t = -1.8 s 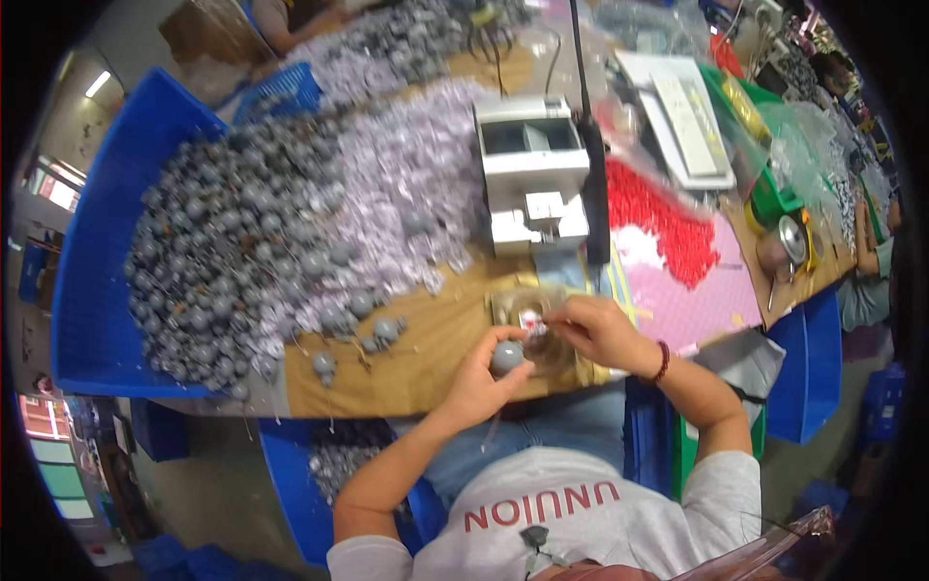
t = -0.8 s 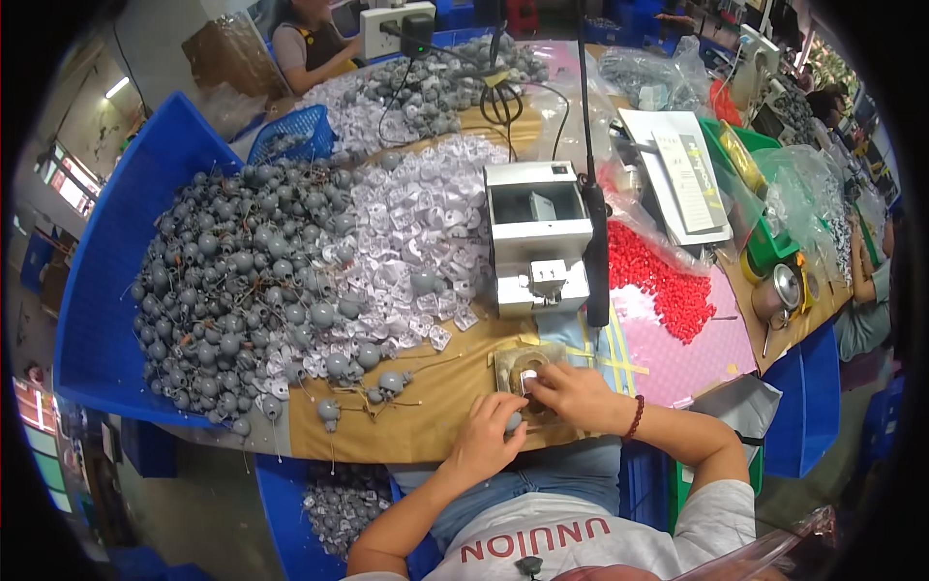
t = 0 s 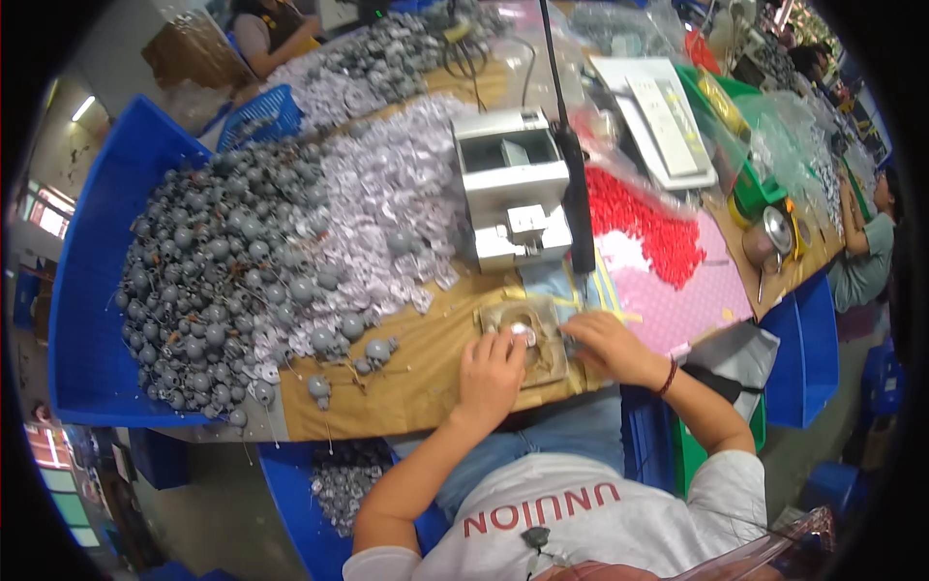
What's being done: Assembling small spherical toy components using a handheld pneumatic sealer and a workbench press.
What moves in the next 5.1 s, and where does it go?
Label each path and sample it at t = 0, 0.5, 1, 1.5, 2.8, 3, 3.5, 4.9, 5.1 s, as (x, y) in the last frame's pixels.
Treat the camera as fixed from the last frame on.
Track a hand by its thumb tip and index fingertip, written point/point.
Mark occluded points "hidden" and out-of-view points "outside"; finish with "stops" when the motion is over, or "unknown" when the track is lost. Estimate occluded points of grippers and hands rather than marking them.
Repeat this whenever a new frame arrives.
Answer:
black electric screwdriver: (576, 196) (576, 196) (576, 196) (576, 196) (545, 176) (565, 229) (571, 252) (579, 202) (579, 202)
gray toy ball with cords: (569, 340) (573, 301) (535, 324) (530, 316) (524, 330) stops
left hand: (515, 365)/(523, 337) (515, 361)/(520, 339) (510, 362)/(519, 341) (519, 344)/(516, 324) stops
right hand: (580, 354)/(565, 331) (565, 318)/(567, 299) (535, 340)/(528, 315) (525, 333)/(520, 299) (501, 203)/(510, 177) (515, 275)/(523, 212) (516, 299)/(525, 230) (540, 312)/(538, 295) (529, 309)/(529, 304)

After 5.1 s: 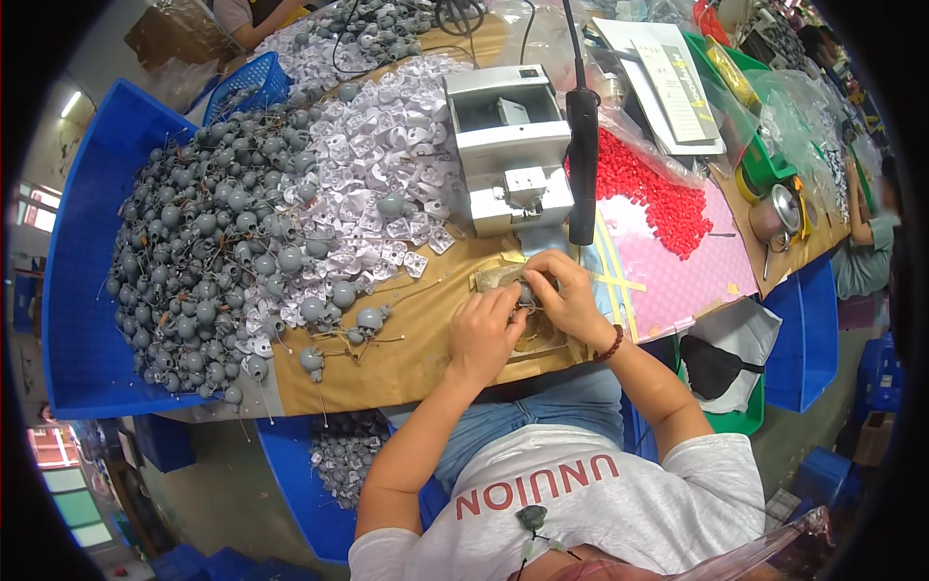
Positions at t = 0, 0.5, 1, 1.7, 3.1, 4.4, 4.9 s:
gray toy ball with cords: (390, 206) (390, 206) (390, 206) (390, 206) (389, 204) (499, 352) (571, 294)
white plastic toy shell: hidden hidden hidden (469, 317) (518, 304) stops
left hand: (521, 314)/(517, 290) (521, 314)/(517, 291) (399, 373)/(397, 351) (462, 325)/(462, 307) (412, 217)/(391, 187) (518, 362)/(519, 339) (510, 339)/(523, 305)
right hand: (528, 275)/(528, 270) (527, 247)/(524, 248) (642, 209)/(637, 201) (638, 209)/(637, 204) (531, 315)/(523, 299) (542, 322)/(521, 304) (575, 308)/(557, 290)

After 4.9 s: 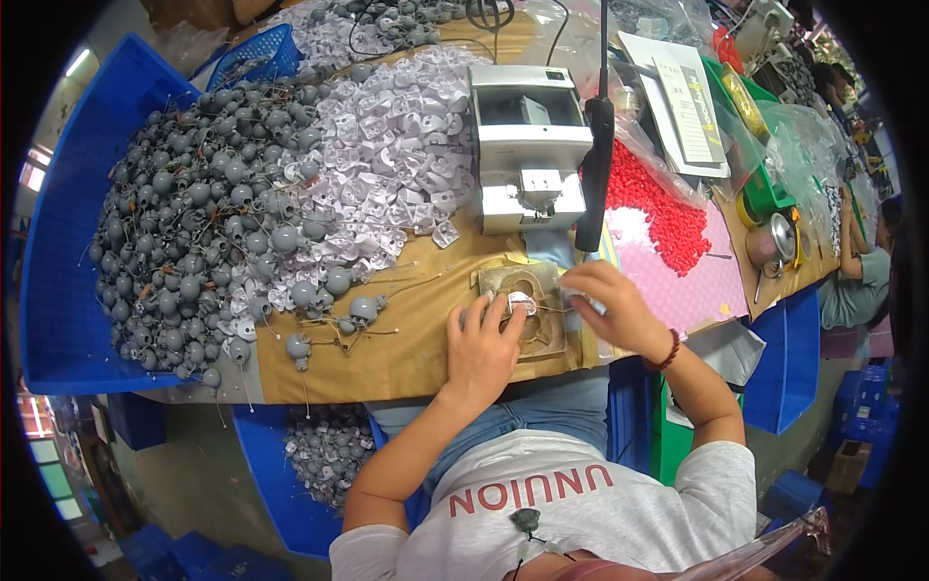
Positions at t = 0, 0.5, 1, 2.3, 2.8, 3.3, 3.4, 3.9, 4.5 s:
black electric screwdriver: (595, 174) (595, 174) (595, 174) (712, 166) (557, 107) (588, 216) (592, 216) (580, 290) (598, 226)
gray toy ball with cords: (576, 301) (576, 269) (552, 281) (526, 301) (523, 302) (523, 306) (522, 306) (521, 299) (520, 292)
left hand: (506, 341)/(523, 308) (507, 338)/(520, 309) (506, 337)/(521, 310) (519, 315)/(519, 293) (519, 315)/(515, 291) (518, 314)/(516, 290) (518, 314)/(516, 291) (519, 320)/(513, 294) (515, 313)/(510, 285)
right hand: (575, 315)/(558, 295) (567, 281)/(568, 268) (553, 293)/(540, 269) (614, 164)/(670, 116) (514, 138)/(533, 104) (523, 261)/(543, 183) (524, 267)/(544, 190) (509, 325)/(510, 281) (534, 266)/(544, 225)

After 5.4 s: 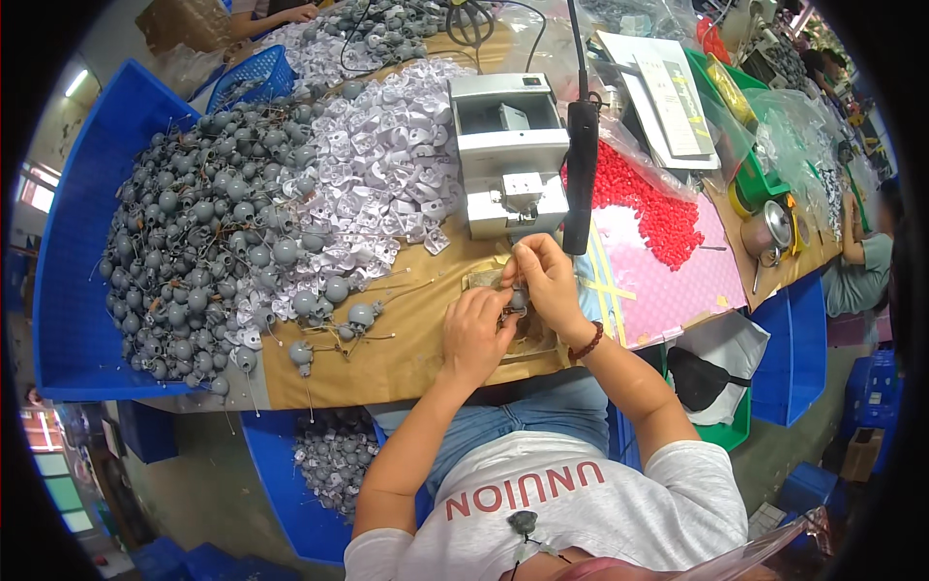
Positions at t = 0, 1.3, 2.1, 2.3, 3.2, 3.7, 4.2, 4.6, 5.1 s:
gray toy ball with cords: (286, 251) (286, 251) (286, 251) (286, 251) (286, 251) (264, 240) (295, 238) (340, 236) (475, 354)
white plastic toy shell: hidden (453, 270) (438, 316) (439, 331) (507, 307) stops
left hand: (511, 320)/(507, 295) (447, 287)/(453, 275) (442, 317)/(441, 301) (442, 339)/(439, 330) (461, 299)/(453, 271) (271, 233)/(256, 222) (283, 221)/(276, 222) (361, 228)/(355, 225) (498, 351)/(493, 336)
right hand: (517, 253)/(511, 255) (621, 214)/(622, 205) (610, 200)/(611, 199) (616, 195)/(614, 190) (515, 318)/(514, 311) (507, 321)/(504, 302) (520, 302)/(515, 286) (527, 284)/(527, 255) (529, 322)/(519, 309)

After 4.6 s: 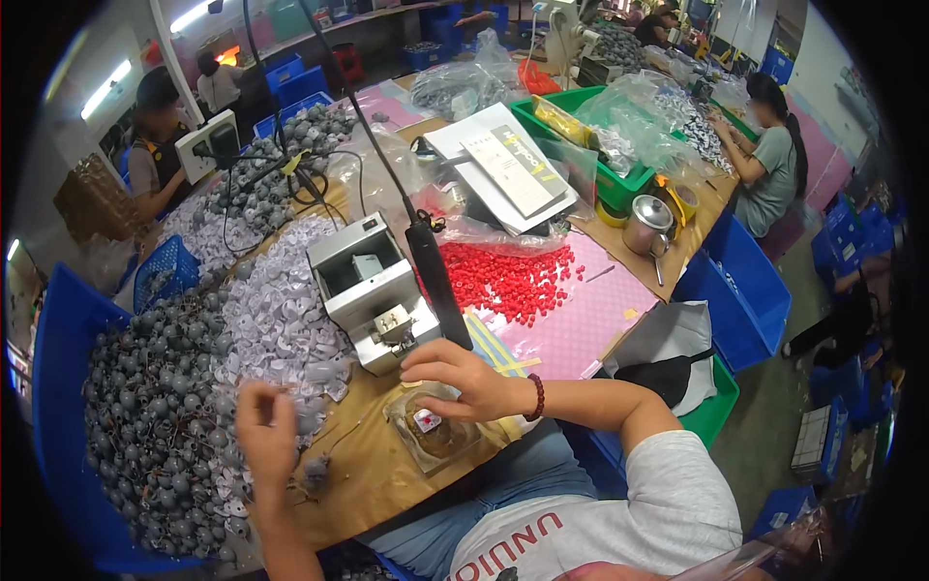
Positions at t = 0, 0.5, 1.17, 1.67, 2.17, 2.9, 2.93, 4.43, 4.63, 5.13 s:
gray toy ball with cords: (267, 411) (415, 467) (419, 457) (421, 449) (394, 431) (476, 395) (480, 392) (429, 404) (426, 401) (434, 410)
left hand: (282, 399)/(277, 399) (432, 458)/(424, 447) (430, 461)/(430, 453) (430, 445)/(431, 439) (400, 426)/(403, 415) (435, 445)/(428, 419) (435, 445)/(428, 419) (432, 442)/(430, 426) (432, 439)/(429, 423) (435, 423)/(425, 405)
right hand: (418, 402)/(405, 381) (449, 425)/(435, 418) (457, 427)/(435, 422) (446, 419)/(430, 414) (455, 427)/(433, 421) (480, 407)/(464, 400) (483, 405)/(467, 397) (432, 418)/(423, 393) (429, 418)/(415, 382) (438, 298)/(446, 267)

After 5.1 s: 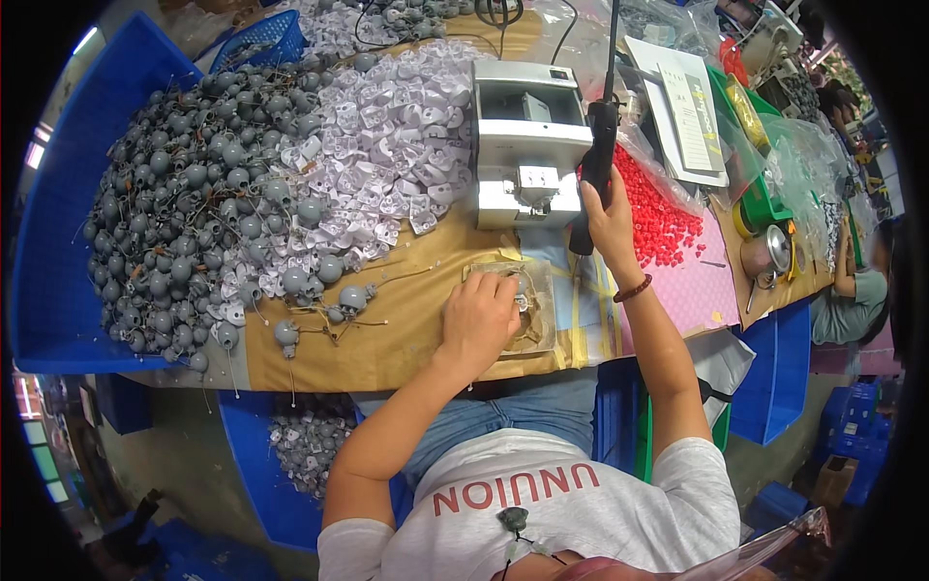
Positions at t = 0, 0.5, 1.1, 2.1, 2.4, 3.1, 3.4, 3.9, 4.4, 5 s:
black electric screwdriver: (595, 174) (624, 109) (581, 181) (585, 278) (577, 227) (585, 157) stops
gray toy ball with cords: (520, 296) (519, 300) (518, 300) hidden hidden (515, 292) (512, 291) (489, 310) hidden hidden
left hand: (511, 310)/(513, 287) (511, 312)/(512, 287) (509, 309)/(510, 287) (512, 310)/(507, 291) (507, 309)/(503, 285) (507, 314)/(504, 287) (507, 311)/(501, 286) (481, 329)/(478, 306) (395, 309)/(393, 290) (504, 328)/(501, 305)
right hand: (580, 187)/(600, 162) (547, 125)/(577, 102) (510, 236)/(532, 195) (505, 302)/(517, 279) (508, 280)/(520, 248) (521, 272)/(520, 270) (511, 253)/(513, 252) (512, 263)/(506, 263) (622, 239)/(619, 233) (564, 290)/(565, 283)

